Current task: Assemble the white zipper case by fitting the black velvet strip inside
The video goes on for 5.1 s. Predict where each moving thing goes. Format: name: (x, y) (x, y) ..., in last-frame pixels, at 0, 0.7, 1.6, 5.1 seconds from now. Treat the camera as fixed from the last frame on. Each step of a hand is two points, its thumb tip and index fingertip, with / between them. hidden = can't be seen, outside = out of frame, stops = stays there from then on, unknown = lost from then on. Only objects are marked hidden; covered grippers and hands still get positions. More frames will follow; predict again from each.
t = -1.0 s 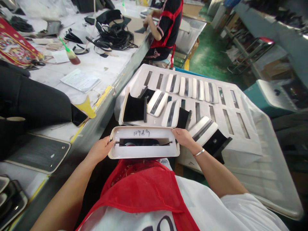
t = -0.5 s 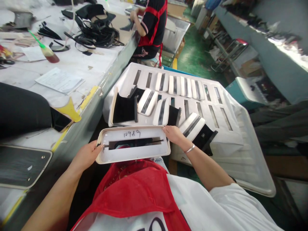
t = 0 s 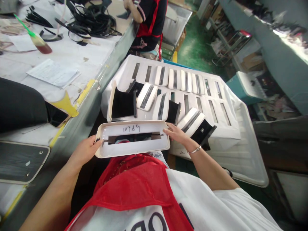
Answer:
white case marked 10989 with black outer shell: (133, 139) (141, 136) (136, 137) (139, 140)
black velvet piece with white striped flap: (197, 127) (197, 127) (197, 127) (204, 69)
right hand: (163, 130)/(163, 130) (164, 132)/(165, 135) (165, 140)/(163, 132) (251, 96)/(254, 107)

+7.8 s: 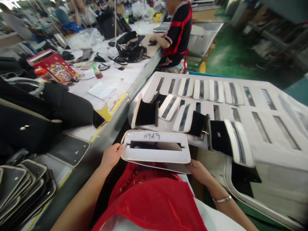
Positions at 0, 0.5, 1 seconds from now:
left hand: (123, 145)/(119, 153) (123, 147)/(119, 154) (117, 141)/(121, 144)
right hand: (184, 164)/(183, 165) (188, 160)/(190, 163) (188, 156)/(188, 156)

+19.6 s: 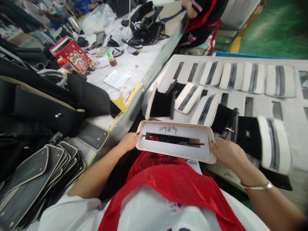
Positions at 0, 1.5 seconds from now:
white case marked 10989 with black outer shell: (175, 141) (167, 141)

